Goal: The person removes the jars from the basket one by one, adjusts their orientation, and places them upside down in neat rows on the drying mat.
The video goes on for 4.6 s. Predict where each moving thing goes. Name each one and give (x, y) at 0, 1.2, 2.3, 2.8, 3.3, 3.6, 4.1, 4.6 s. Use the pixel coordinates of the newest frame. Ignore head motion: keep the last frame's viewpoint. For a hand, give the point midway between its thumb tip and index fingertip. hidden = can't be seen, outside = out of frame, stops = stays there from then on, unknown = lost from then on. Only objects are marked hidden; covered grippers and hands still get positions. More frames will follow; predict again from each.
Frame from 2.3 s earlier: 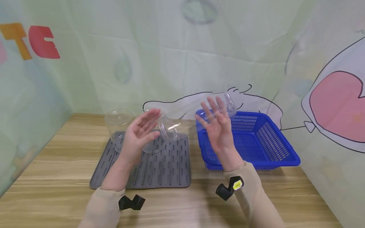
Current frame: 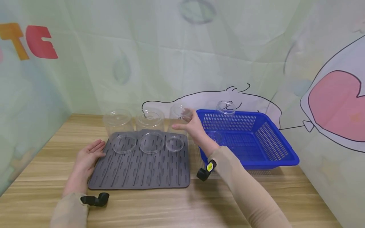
tall clear plastic jar: (221, 122) (221, 122) (221, 122) (221, 122) (220, 122) (220, 122) (220, 121) (225, 115)
right hand: (172, 117) (171, 118) (220, 96) (231, 103) (219, 113) (215, 114) (215, 113) (221, 107)

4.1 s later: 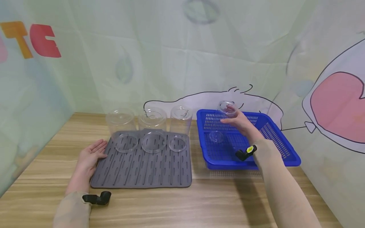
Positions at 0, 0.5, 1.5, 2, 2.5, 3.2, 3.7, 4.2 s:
tall clear plastic jar: (222, 122) (228, 115) (212, 100) (198, 120) (189, 130) (184, 127) (171, 116) (177, 121)
left hand: (100, 146) (99, 140) (111, 114) (145, 127) (157, 132) (153, 130) (141, 125) (146, 126)
right hand: (217, 113) (223, 108) (205, 98) (172, 119) (162, 131) (156, 139) (196, 118) (200, 111)

